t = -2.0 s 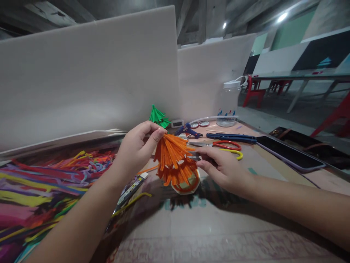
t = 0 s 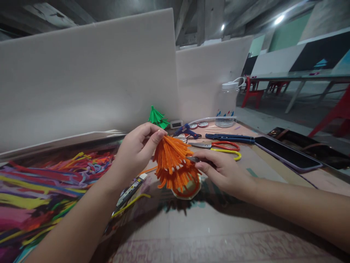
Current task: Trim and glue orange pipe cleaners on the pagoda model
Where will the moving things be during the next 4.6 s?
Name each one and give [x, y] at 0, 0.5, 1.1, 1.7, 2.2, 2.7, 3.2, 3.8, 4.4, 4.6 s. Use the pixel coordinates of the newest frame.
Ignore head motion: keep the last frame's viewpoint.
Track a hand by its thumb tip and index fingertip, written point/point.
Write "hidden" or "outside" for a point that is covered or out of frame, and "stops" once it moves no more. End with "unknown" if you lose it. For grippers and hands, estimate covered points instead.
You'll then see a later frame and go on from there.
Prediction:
orange pipe-cleaner pagoda model: [176, 166] [173, 156] [176, 143] [181, 143] [180, 144] [180, 145] [178, 146] [177, 147] [173, 151] [172, 156]
left hand: [165, 133]/[164, 138] [161, 132]/[162, 136] [156, 130]/[155, 131] [160, 135]/[160, 135] [161, 136]/[161, 135] [162, 136]/[162, 135] [162, 136]/[162, 135] [163, 135]/[163, 136] [162, 132]/[159, 135] [163, 131]/[159, 136]
right hand: [196, 162]/[191, 162] [191, 167]/[188, 166] [195, 164]/[184, 171] [194, 161]/[185, 174] [193, 163]/[186, 173] [193, 160]/[187, 173] [194, 160]/[188, 174] [192, 160]/[185, 173] [193, 161]/[188, 174] [191, 164]/[190, 177]

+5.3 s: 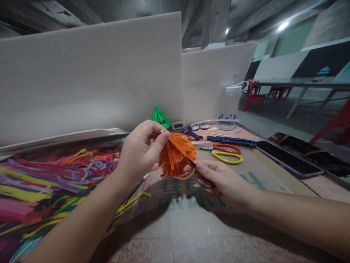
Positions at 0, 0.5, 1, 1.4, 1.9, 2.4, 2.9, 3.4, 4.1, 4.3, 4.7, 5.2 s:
orange pipe-cleaner pagoda model: [177, 156] [176, 155] [177, 146] [172, 158] [168, 160] [165, 167] [166, 169] stops
small metal thread snips: [193, 163] [192, 165] [196, 163] [195, 162] [198, 163] [193, 163] [196, 155] [193, 160] stops
left hand: [169, 134]/[166, 137] [169, 135]/[166, 137] [162, 131]/[161, 133] [166, 132]/[161, 135] [168, 131]/[169, 134] [169, 133]/[166, 139] [172, 134]/[168, 140] stops
right hand: [194, 161]/[188, 175] [193, 163]/[187, 175] [198, 167]/[189, 166] [196, 166]/[186, 164] [198, 170]/[189, 161] [193, 169]/[188, 162] [196, 157]/[191, 161] [191, 161]/[187, 169] [193, 161]/[188, 169] stops

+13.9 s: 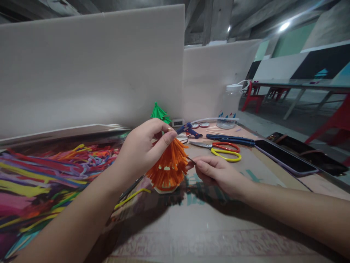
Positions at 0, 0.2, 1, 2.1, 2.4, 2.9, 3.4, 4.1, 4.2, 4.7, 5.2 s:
small metal thread snips: [192, 161] [193, 161] [194, 160] [194, 161] [193, 161] [193, 161] [196, 157] [191, 170] [191, 168] [198, 155] [196, 158]
left hand: [175, 133]/[172, 138] [175, 133]/[172, 138] [175, 133]/[172, 138] [176, 133]/[172, 138] [176, 133]/[172, 139] [175, 133]/[172, 138] [174, 132]/[174, 138] [171, 128]/[171, 134] [172, 128]/[169, 134] [170, 128]/[169, 133] [169, 126]/[167, 132]
right hand: [195, 161]/[187, 171] [195, 161]/[186, 170] [197, 159]/[188, 169] [197, 159]/[189, 171] [196, 159]/[187, 170] [196, 161]/[187, 170] [200, 155]/[189, 165] [194, 168]/[187, 178] [194, 167]/[187, 180] [202, 154]/[192, 164] [188, 166]/[194, 170]

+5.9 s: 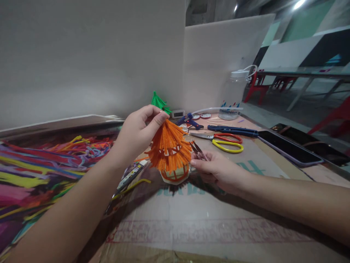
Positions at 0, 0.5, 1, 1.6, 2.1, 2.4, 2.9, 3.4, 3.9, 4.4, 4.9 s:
orange pipe-cleaner pagoda model: [171, 152] [169, 150] [171, 161] [167, 153] [173, 158] [173, 159] [174, 160] [170, 154] [166, 151] [170, 152] [173, 151]
small metal thread snips: [198, 152] [206, 164] [211, 176] [202, 181] [201, 179] [201, 180] [205, 183] [212, 165] [195, 148] [195, 152] [199, 146]
left hand: [168, 114]/[166, 120] [165, 111]/[163, 119] [166, 108]/[164, 119] [165, 109]/[164, 119] [172, 111]/[172, 121] [172, 113]/[174, 123] [174, 112]/[174, 123] [168, 112]/[170, 120] [170, 114]/[169, 123] [174, 117]/[173, 125] [170, 115]/[168, 123]
right hand: [189, 162]/[195, 161] [197, 167]/[190, 162] [204, 172]/[196, 174] [203, 173]/[193, 177] [199, 173]/[190, 172] [198, 175]/[191, 172] [202, 176]/[192, 175] [202, 164]/[198, 168] [199, 153]/[190, 148] [197, 157]/[189, 154] [200, 153]/[194, 149]

